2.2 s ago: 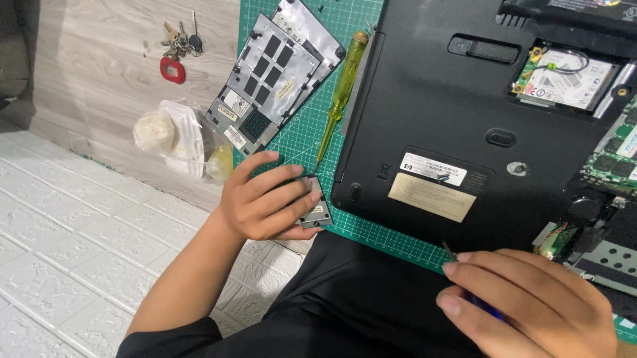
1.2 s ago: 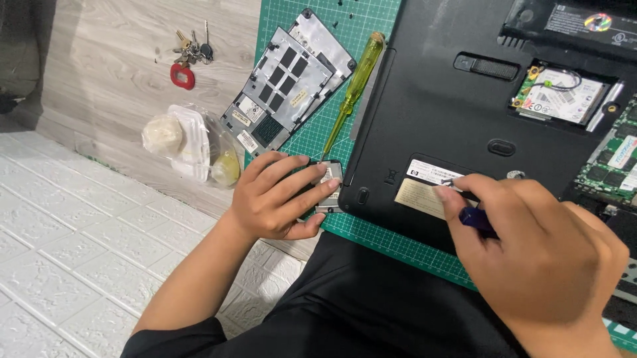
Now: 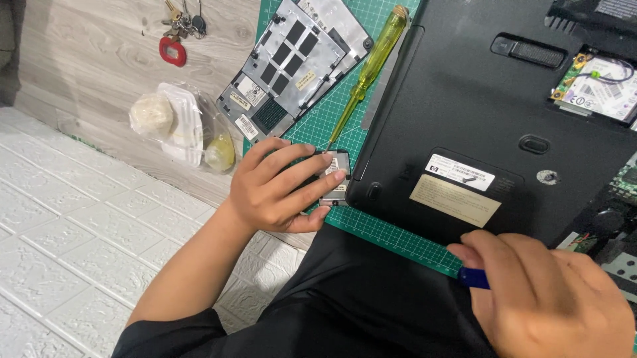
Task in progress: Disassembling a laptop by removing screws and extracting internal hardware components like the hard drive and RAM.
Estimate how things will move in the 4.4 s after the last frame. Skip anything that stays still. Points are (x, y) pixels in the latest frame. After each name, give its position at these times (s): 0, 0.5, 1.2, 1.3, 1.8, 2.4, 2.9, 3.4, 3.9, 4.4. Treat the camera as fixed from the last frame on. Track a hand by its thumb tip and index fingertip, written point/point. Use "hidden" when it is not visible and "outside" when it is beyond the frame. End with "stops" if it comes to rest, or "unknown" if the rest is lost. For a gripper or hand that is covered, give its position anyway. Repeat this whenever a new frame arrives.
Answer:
blue-handled screwdriver: (476, 278) (488, 274) (475, 312) (480, 316) (466, 310) (471, 316) (511, 324) (553, 331) (532, 313) (496, 304)
small silver laptop cover panel: (333, 178) (333, 177) (334, 176) (334, 176) (333, 177) (333, 177) (350, 182) stops
left hand: (331, 199)/(343, 171) (330, 199)/(341, 170) (330, 199)/(341, 170) (329, 199)/(342, 170) (329, 197)/(339, 171) (329, 196)/(337, 176) (381, 248)/(392, 235) (446, 237)/(454, 229) stops
right hand: (476, 255)/(483, 244) (486, 250)/(489, 241) (480, 285)/(468, 260) (478, 287)/(471, 260) (479, 301)/(460, 256) (476, 291)/(463, 258) (507, 333)/(527, 320) (538, 355)/(579, 344) (509, 318)/(551, 324) (487, 350)/(474, 316)

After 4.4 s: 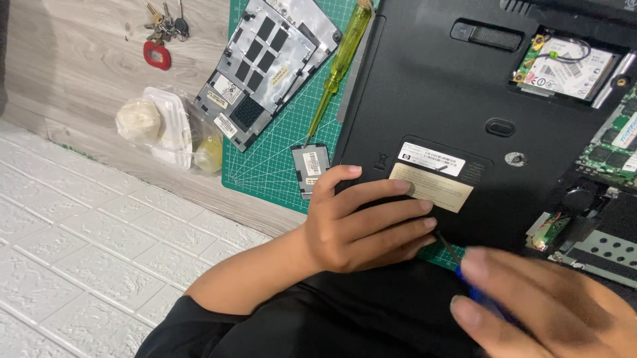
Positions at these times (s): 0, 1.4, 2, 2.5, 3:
blue-handled screwdriver: (476, 286) hidden (519, 262) (511, 275) (518, 276)
left hand: (425, 227)/(432, 219) (440, 218)/(447, 205) (488, 253)/(517, 255) (499, 262)/(542, 266) (512, 294)/(551, 275)

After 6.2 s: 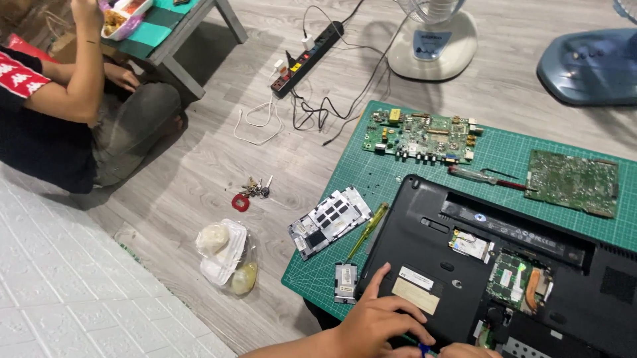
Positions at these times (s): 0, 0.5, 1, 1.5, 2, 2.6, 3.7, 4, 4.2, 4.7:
blue-handled screwdriver: (423, 348) (427, 349) outside outside (417, 347) (402, 328) (406, 312) (421, 307) (427, 300) (391, 275)
left hand: (423, 351)/(422, 342) (423, 350)/(428, 340) outside/(428, 348) outside/(436, 354) (420, 347)/(428, 351) (415, 333)/(424, 330) (422, 328)/(422, 326) (429, 329)/(430, 330) (419, 310)/(426, 305) (395, 290)/(393, 292)

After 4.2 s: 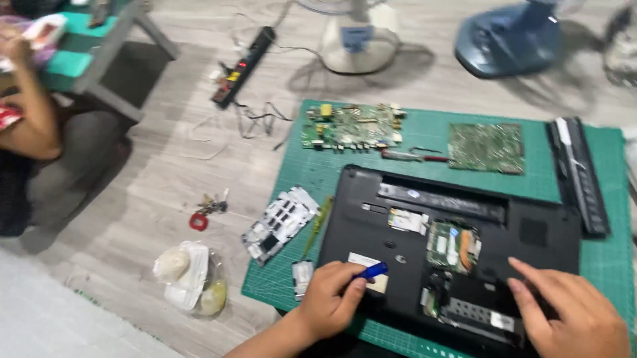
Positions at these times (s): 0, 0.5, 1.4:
blue-handled screwdriver: (370, 272) (336, 258) (234, 226)
left hand: (364, 283)/(371, 277) (340, 271)/(342, 273) (244, 236)/(255, 238)
right hand: (520, 291)/(518, 268) (502, 239)/(496, 223) (486, 271)/(473, 243)

